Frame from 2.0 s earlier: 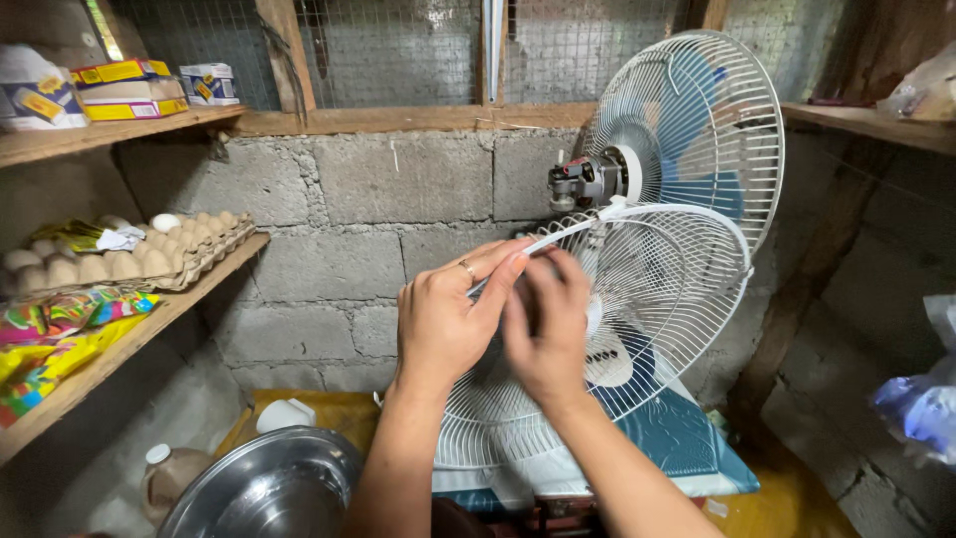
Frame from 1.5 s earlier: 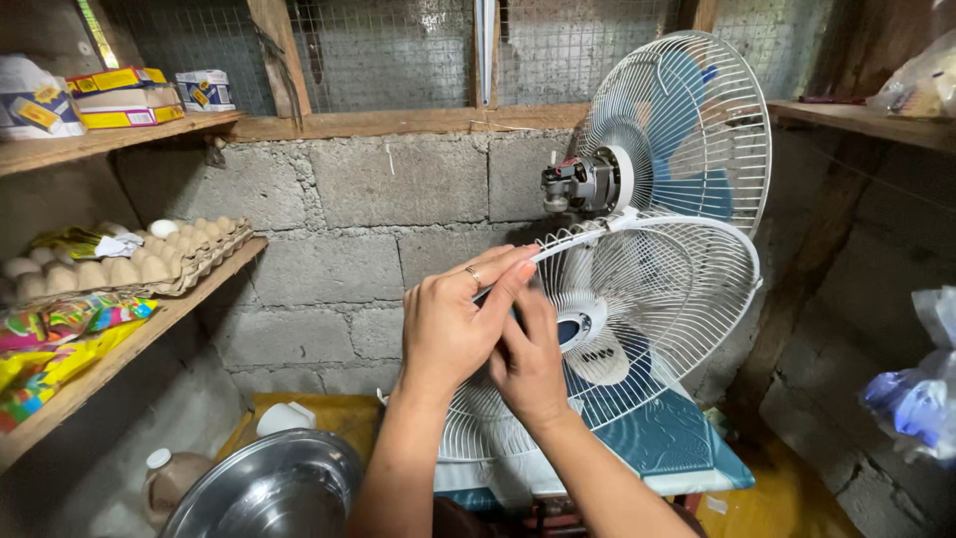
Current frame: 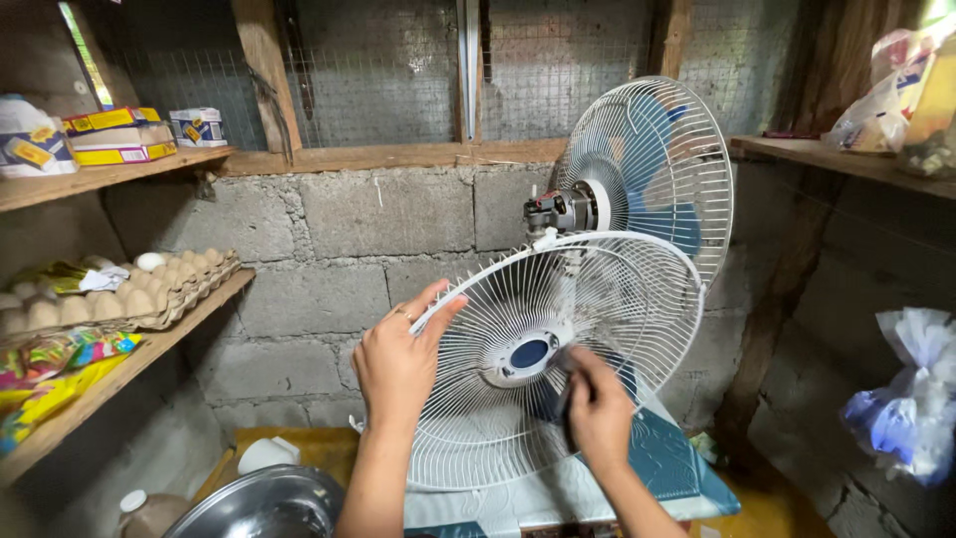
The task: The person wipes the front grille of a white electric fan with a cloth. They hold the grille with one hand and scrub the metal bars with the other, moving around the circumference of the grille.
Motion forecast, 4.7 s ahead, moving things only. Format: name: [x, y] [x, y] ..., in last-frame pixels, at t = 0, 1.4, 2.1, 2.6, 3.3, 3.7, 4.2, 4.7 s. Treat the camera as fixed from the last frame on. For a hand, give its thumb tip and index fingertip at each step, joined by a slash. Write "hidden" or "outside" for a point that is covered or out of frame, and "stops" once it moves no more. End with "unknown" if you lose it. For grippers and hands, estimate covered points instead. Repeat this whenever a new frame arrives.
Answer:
white wire fan front grille: [529, 354] [519, 348] [534, 353] [530, 353] [532, 359] [516, 353] [512, 356] [502, 351]
dirty gray-blue cloth: [568, 377] [524, 363] [481, 430] [558, 400] [564, 412] [570, 406] [559, 403] [528, 371]
left hand: [460, 302]/[440, 284] [468, 302]/[454, 278] [481, 313]/[469, 286] [478, 312]/[464, 288] [467, 328]/[445, 299] [426, 310]/[417, 296] [414, 309]/[400, 303] [407, 297]/[391, 293]
right hand: [581, 358]/[581, 333] [533, 381]/[527, 346] [501, 426]/[490, 389] [553, 401]/[578, 383] [571, 395]/[589, 392] [573, 388]/[597, 382] [557, 403]/[577, 389] [526, 382]/[542, 357]

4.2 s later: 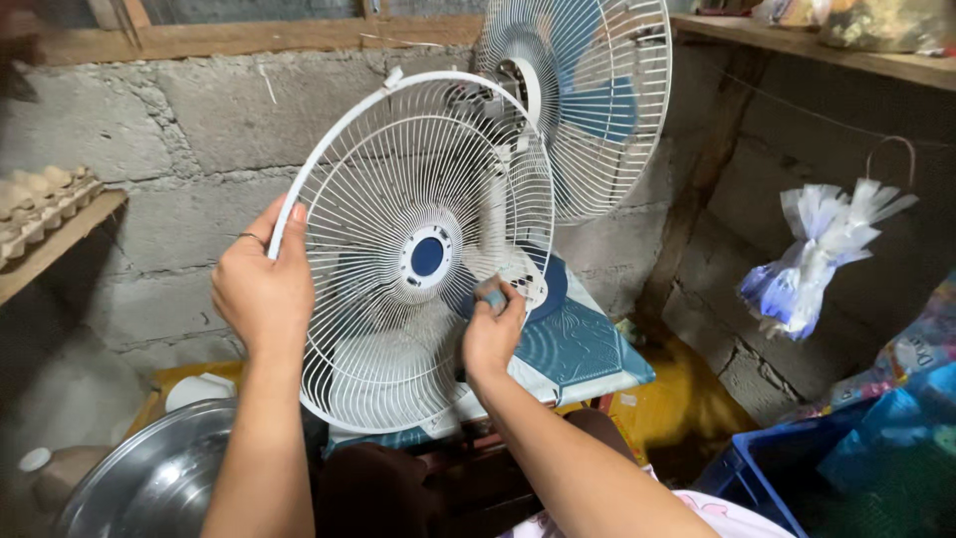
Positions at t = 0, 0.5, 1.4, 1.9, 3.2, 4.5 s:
white wire fan front grille: [427, 256] [414, 249] [404, 241] [418, 247] [421, 249] [425, 250]
dirty gray-blue cloth: [487, 302] [450, 272] [390, 259] [340, 327] [391, 294] [410, 294]
left hand: [299, 208]/[282, 203] [283, 191]/[266, 191] [285, 201]/[274, 197] [303, 204]/[289, 197] [304, 212]/[290, 201] [312, 211]/[297, 197]
right hand: [485, 303]/[504, 287] [449, 284]/[464, 256] [368, 299]/[363, 271] [350, 340]/[332, 307] [391, 332]/[388, 315] [414, 308]/[416, 294]

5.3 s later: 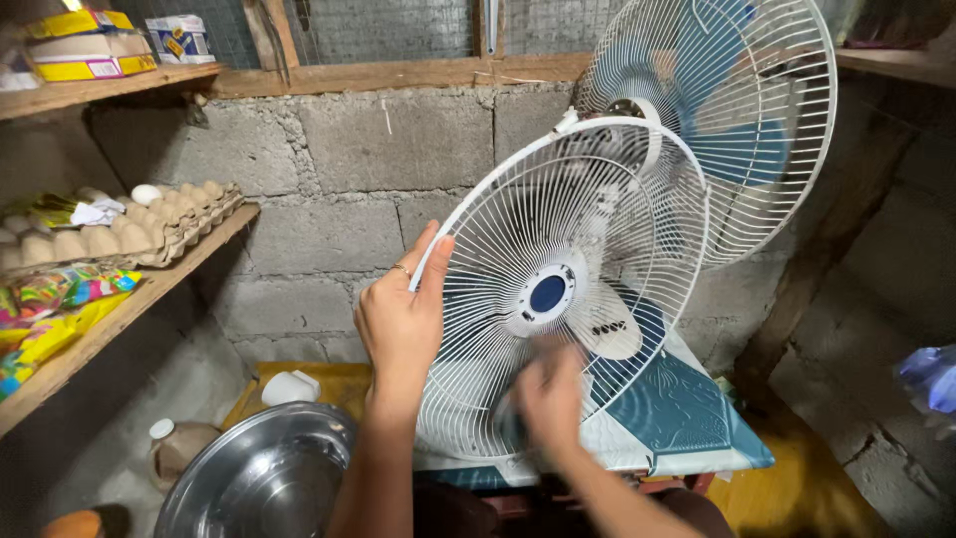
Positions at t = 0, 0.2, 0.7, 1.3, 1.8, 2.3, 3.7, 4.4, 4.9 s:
white wire fan front grille: [547, 293] [547, 293] [540, 294] [571, 300] [579, 296] [597, 288] [590, 283] [577, 277] [566, 278]
dirty gray-blue cloth: [535, 374] [551, 345] [535, 390] [498, 419] [598, 377] [571, 407] [564, 316] [628, 290] [571, 304]
left hand: [447, 240]/[428, 226] [448, 240]/[431, 225] [436, 235]/[420, 226] [470, 248]/[455, 223] [477, 250]/[464, 225] [480, 249]/[484, 215] [468, 253]/[471, 222] [456, 250]/[456, 223] [445, 252]/[444, 224]
right hand: [533, 368]/[535, 346] [551, 366]/[547, 346] [531, 379]/[524, 365] [498, 425]/[488, 413] [603, 386]/[603, 368] [589, 358]/[593, 357] [568, 326]/[572, 303] [635, 297]/[651, 284] [571, 302]/[573, 289]

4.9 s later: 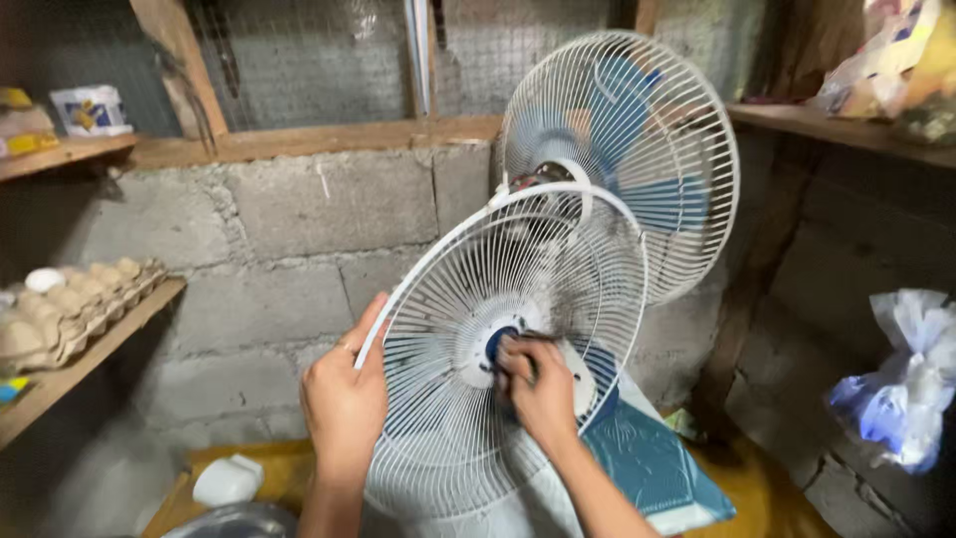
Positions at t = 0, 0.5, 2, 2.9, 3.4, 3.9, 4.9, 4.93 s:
white wire fan front grille: [503, 345] [522, 347] [490, 355] [480, 363] stops
dirty gray-blue cloth: [517, 363] [673, 336] [625, 334] [536, 365] [569, 343] [594, 337] [539, 377] [535, 383]
left hand: [377, 330]/[376, 300] [377, 329]/[375, 303] [356, 326]/[350, 298] [365, 309]/[346, 292] [353, 312]/[336, 299] [349, 312]/[334, 296] [357, 314]/[343, 296] [356, 314]/[342, 297]
right hand: [517, 362]/[518, 348] [677, 329]/[689, 319] [638, 316]/[666, 303] [539, 357]/[540, 333] [573, 333]/[560, 320] [596, 326]/[590, 301] [548, 355]/[543, 331] [548, 351]/[544, 328]

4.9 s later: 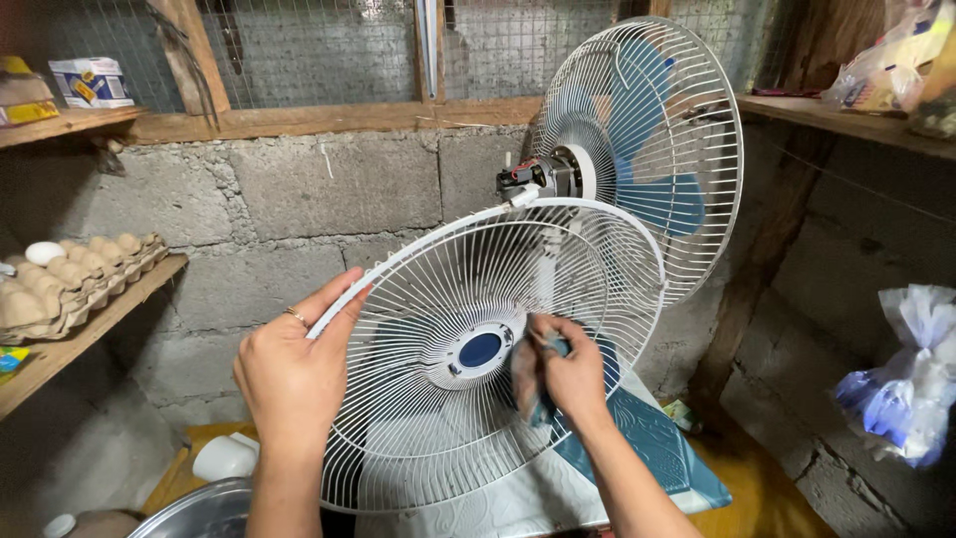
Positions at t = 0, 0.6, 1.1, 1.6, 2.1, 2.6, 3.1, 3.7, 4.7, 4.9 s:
dirty gray-blue cloth: [533, 369] [591, 319] [620, 304] [565, 319] [538, 341] [575, 299] [618, 276] [519, 337] [498, 343] [537, 261]
left hand: [355, 293]/[340, 276] [359, 295]/[345, 276] [352, 296]/[341, 276] [368, 296]/[354, 274] [376, 302]/[360, 279] [365, 296]/[347, 273] [340, 293]/[329, 273] [338, 292]/[326, 280] [369, 297]/[351, 277] [362, 294]/[345, 277]
right hand: [548, 338]/[544, 314] [607, 304]/[610, 293] [632, 298]/[638, 278] [562, 307]/[565, 288] [535, 312]/[531, 298] [580, 290]/[570, 264] [602, 288]/[611, 263] [536, 335]/[531, 290] [500, 346]/[481, 313] [543, 316]/[524, 272]

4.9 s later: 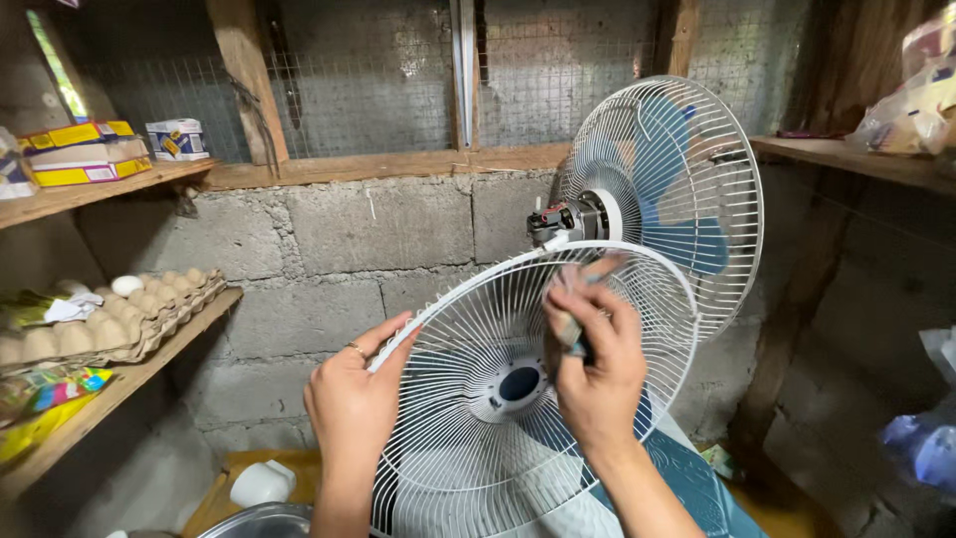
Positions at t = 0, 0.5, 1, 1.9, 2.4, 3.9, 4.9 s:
white wire fan front grille: [518, 384] [516, 383] [522, 385] [513, 385] [499, 391] [550, 400] [542, 396]
dirty gray-blue cloth: [571, 306] [553, 310] [497, 363] [658, 384] [652, 347] [599, 322] [559, 349]
left hand: [411, 335]/[396, 318] [414, 335]/[397, 321] [425, 333]/[409, 316] [381, 344]/[375, 329] [379, 332]/[325, 294] [425, 340]/[407, 327] [417, 337]/[401, 327]
right hand: [576, 358]/[558, 316] [543, 348]/[535, 325] [523, 384]/[498, 354] [664, 354]/[662, 332] [650, 325]/[644, 293] [597, 345]/[594, 313] [564, 358]/[577, 313]

